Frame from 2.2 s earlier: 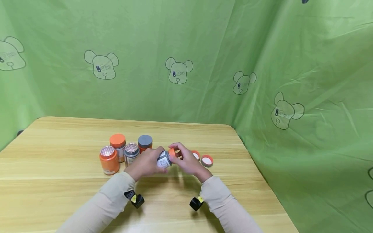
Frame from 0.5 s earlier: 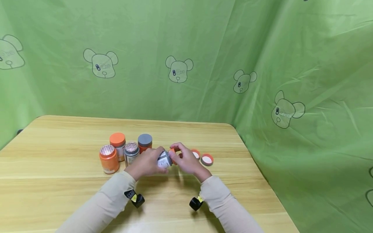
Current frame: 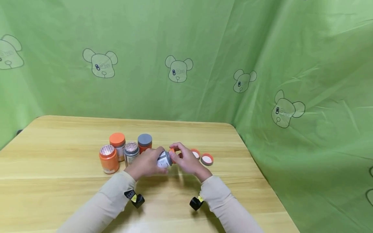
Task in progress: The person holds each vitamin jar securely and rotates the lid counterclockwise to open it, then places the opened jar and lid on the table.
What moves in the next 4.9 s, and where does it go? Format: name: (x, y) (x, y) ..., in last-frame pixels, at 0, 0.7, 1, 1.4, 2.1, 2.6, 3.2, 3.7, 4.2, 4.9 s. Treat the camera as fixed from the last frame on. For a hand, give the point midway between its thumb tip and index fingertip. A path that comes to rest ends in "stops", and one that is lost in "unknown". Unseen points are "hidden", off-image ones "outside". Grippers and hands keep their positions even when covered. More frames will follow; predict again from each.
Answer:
orange jar lid: (173, 154) (172, 154) (172, 154) (174, 153) (184, 150) (192, 147) (200, 146) (203, 146) stops
left hand: (176, 163) (175, 163) (175, 163) (175, 162) (173, 161) (171, 161) stops
right hand: (178, 150) (178, 152) (179, 151) (181, 151) (189, 147) (198, 145) (207, 143) (210, 144) (213, 147) (213, 149)

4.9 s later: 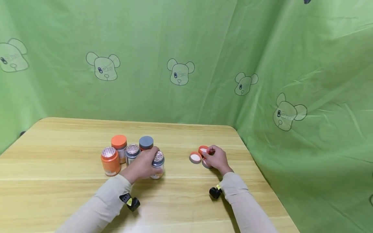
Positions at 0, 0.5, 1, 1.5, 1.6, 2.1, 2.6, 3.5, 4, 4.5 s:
gray vitamin jar with foil seal: (158, 166) (157, 166) (158, 166) (155, 165) (155, 164) (153, 163) hidden hidden hidden (145, 157)
orange vitamin jar: (146, 149) (146, 149) (146, 149) (146, 149) (146, 149) hidden hidden (164, 154) (175, 163) (173, 166)
gray jar lid with orange inside: (146, 141) (146, 141) (146, 141) (146, 141) (146, 141) (146, 141) (146, 139) (166, 142) (179, 150) (183, 155)
left hand: (171, 161) (172, 161) (171, 160) (166, 157) (166, 156) (163, 156) (160, 154) (164, 152) (173, 149) (186, 160)
right hand: (214, 152) (214, 152) (208, 147) (184, 145) (180, 143) (162, 142) (159, 143) (173, 141) (184, 147) (186, 154)

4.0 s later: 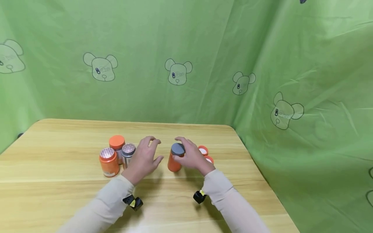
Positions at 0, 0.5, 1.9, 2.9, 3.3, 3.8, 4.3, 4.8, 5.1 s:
left hand: (172, 149) (185, 159) (183, 166) stops
right hand: (183, 146) (185, 153) (183, 156) stops

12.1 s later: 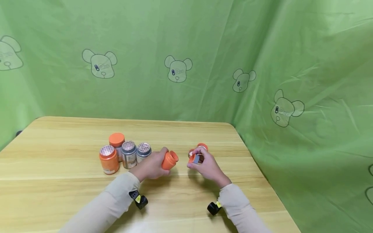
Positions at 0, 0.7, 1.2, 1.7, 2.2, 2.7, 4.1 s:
orange vitamin jar: (168, 162) (173, 160) (172, 155) (174, 152) (175, 147) (170, 145) (155, 144)
gray jar lid with orange inside: (195, 159) (199, 169) (196, 172) (197, 168) (197, 165) stops
left hand: (180, 163) (185, 158) (182, 152) (183, 149) (183, 145) (177, 141) (169, 135)
right hand: (199, 159) (206, 169) (205, 174) (203, 168) (203, 165) (204, 166) (205, 162)

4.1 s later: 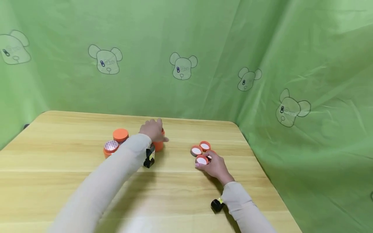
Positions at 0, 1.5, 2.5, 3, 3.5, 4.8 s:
gray vitamin jar with orange lid: (121, 137) (122, 141) (115, 129) (119, 120) (146, 123) (173, 157)
left hand: (173, 132) (133, 141) (125, 131) (130, 120) (155, 126) (185, 158)
right hand: (208, 160) (211, 159) (210, 161) (206, 159) (205, 149) (186, 150)

